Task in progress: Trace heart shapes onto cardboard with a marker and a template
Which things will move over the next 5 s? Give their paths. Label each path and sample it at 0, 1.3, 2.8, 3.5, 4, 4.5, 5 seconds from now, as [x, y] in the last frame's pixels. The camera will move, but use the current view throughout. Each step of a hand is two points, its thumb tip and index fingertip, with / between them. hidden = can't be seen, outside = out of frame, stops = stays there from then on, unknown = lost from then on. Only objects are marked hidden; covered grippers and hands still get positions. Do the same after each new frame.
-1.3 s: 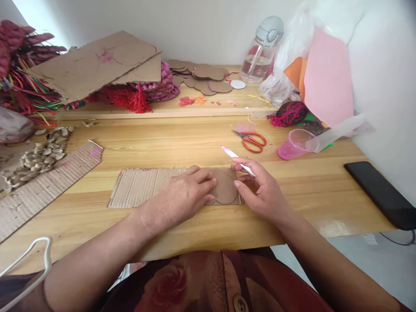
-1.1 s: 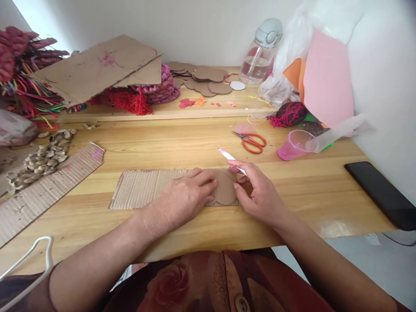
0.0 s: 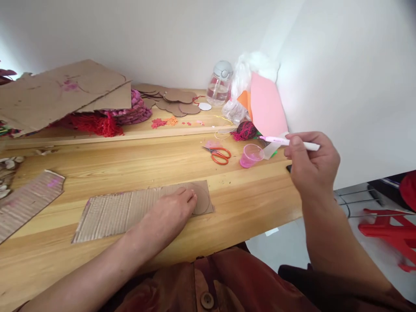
white and pink marker: [290, 142] [259, 153] [270, 171] [267, 163] [262, 153] [237, 152] [185, 171]
left hand: [181, 207]/[192, 204] [182, 208]/[195, 200] [179, 210]/[195, 199] [179, 207]/[195, 199] [181, 211]/[196, 200] [186, 213]/[196, 199] [195, 214]/[198, 197]
right hand: [287, 140]/[282, 142] [256, 151]/[256, 152] [276, 166]/[268, 168] [265, 156]/[262, 157] [261, 148]/[260, 149] [226, 153]/[228, 157] [180, 171]/[182, 173]

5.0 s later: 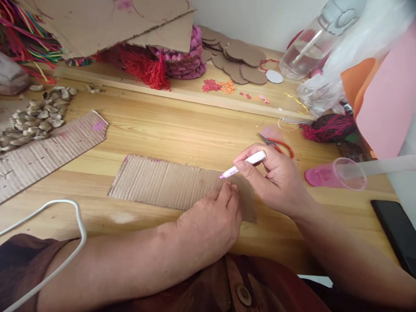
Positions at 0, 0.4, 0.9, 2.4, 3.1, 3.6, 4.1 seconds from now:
white and pink marker: [243, 165] [222, 170] [209, 178] [218, 163] [230, 162] [246, 156] [254, 160]
cardboard heart template: [235, 192] [226, 197] [226, 201] [228, 194] stops
left hand: [233, 217]/[240, 196] [239, 220]/[235, 199] [251, 237]/[238, 201] [248, 235]/[242, 197] [246, 238]/[241, 198] [235, 218]/[242, 199] [232, 212]/[239, 195]
right hand: [237, 162]/[238, 165] [212, 174]/[219, 178] [198, 185]/[207, 187] [210, 164]/[219, 170] [221, 163]/[228, 165] [237, 157]/[243, 160] [246, 160]/[250, 163]

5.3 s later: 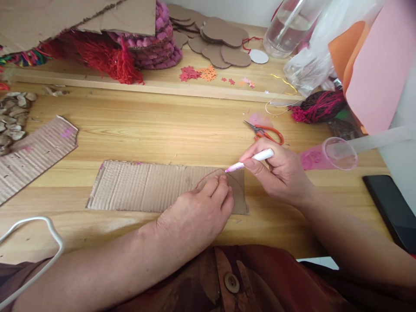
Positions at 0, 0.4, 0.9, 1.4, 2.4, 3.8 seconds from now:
white and pink marker: [249, 161] [240, 157] [260, 171] [277, 204] [279, 216] [273, 228]
left hand: [220, 204]/[228, 189] [220, 204]/[228, 189] [212, 201]/[228, 189] [210, 199]/[225, 190] [214, 197]/[226, 191] [218, 199]/[226, 193]
right hand: [243, 161]/[245, 165] [234, 156]/[238, 162] [255, 169]/[254, 174] [271, 200]/[270, 205] [274, 214]/[271, 217] [267, 224]/[266, 231]

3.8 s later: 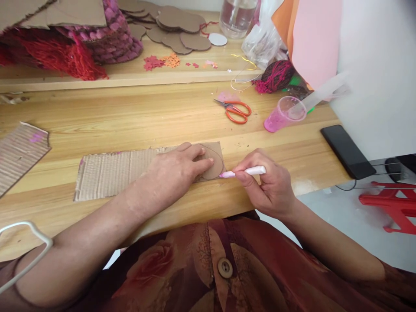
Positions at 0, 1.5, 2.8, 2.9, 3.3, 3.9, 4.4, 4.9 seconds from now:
white and pink marker: [242, 172] [302, 110] [301, 111] [301, 109] [355, 77] [222, 182] [213, 185] [202, 189]
right hand: [238, 171]/[237, 176] [292, 110]/[297, 113] [293, 110]/[295, 109] [291, 109]/[294, 108] [341, 72]/[341, 74] [219, 182]/[218, 181] [208, 186]/[208, 184] [198, 192]/[196, 191]

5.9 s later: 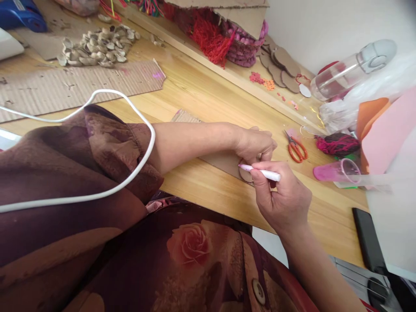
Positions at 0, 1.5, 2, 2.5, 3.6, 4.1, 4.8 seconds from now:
white and pink marker: [259, 172] [259, 176] [269, 193] [278, 196] [281, 197] [281, 199] [287, 204]
left hand: [250, 163]/[250, 167] [250, 168]/[252, 172] [252, 173]/[261, 172] [252, 173]/[260, 172] [257, 174]/[250, 178] [254, 176]/[251, 178] [255, 174]/[261, 178]
right hand: [253, 171]/[253, 170] [252, 176]/[253, 173] [264, 193]/[266, 191] [273, 195]/[275, 194] [277, 195]/[277, 194] [275, 199]/[276, 197] [282, 204]/[281, 204]

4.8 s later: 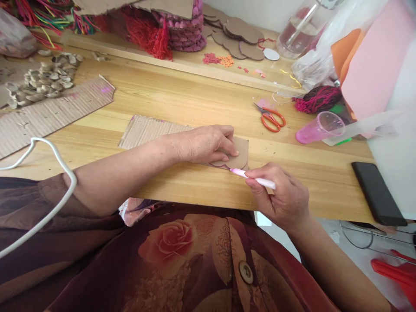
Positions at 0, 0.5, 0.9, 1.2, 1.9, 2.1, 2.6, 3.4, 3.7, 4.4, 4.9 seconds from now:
white and pink marker: [253, 178] [268, 174] [264, 175] [274, 172] [327, 154] [307, 144] [260, 131] [279, 128] [276, 145] [230, 131] [263, 129]
cardboard heart template: [229, 153] [231, 153] [230, 154] [231, 153] [231, 153] [230, 153] [230, 156] [169, 153] [165, 146] [180, 175] [230, 205]
rectangular corrugated cardboard strip: [181, 139] [181, 139] [181, 139] [181, 139] [181, 139] [181, 139] [181, 139] [203, 151] [198, 155] [197, 153] [201, 152]
left hand: [226, 156]/[235, 159] [227, 158]/[236, 159] [228, 159]/[236, 159] [229, 159]/[237, 159] [229, 173]/[244, 142] [227, 170]/[246, 134] [220, 178]/[241, 138] [171, 162]/[175, 116] [169, 157]/[166, 114] [180, 190]/[176, 144] [221, 223]/[238, 165]
right hand: [248, 179]/[247, 179] [264, 174]/[264, 174] [259, 175]/[260, 174] [266, 172]/[267, 173] [331, 153]/[325, 148] [296, 154]/[296, 147] [248, 167]/[252, 133] [267, 158]/[268, 132] [259, 166]/[268, 146] [219, 154]/[222, 137] [249, 146]/[255, 133]

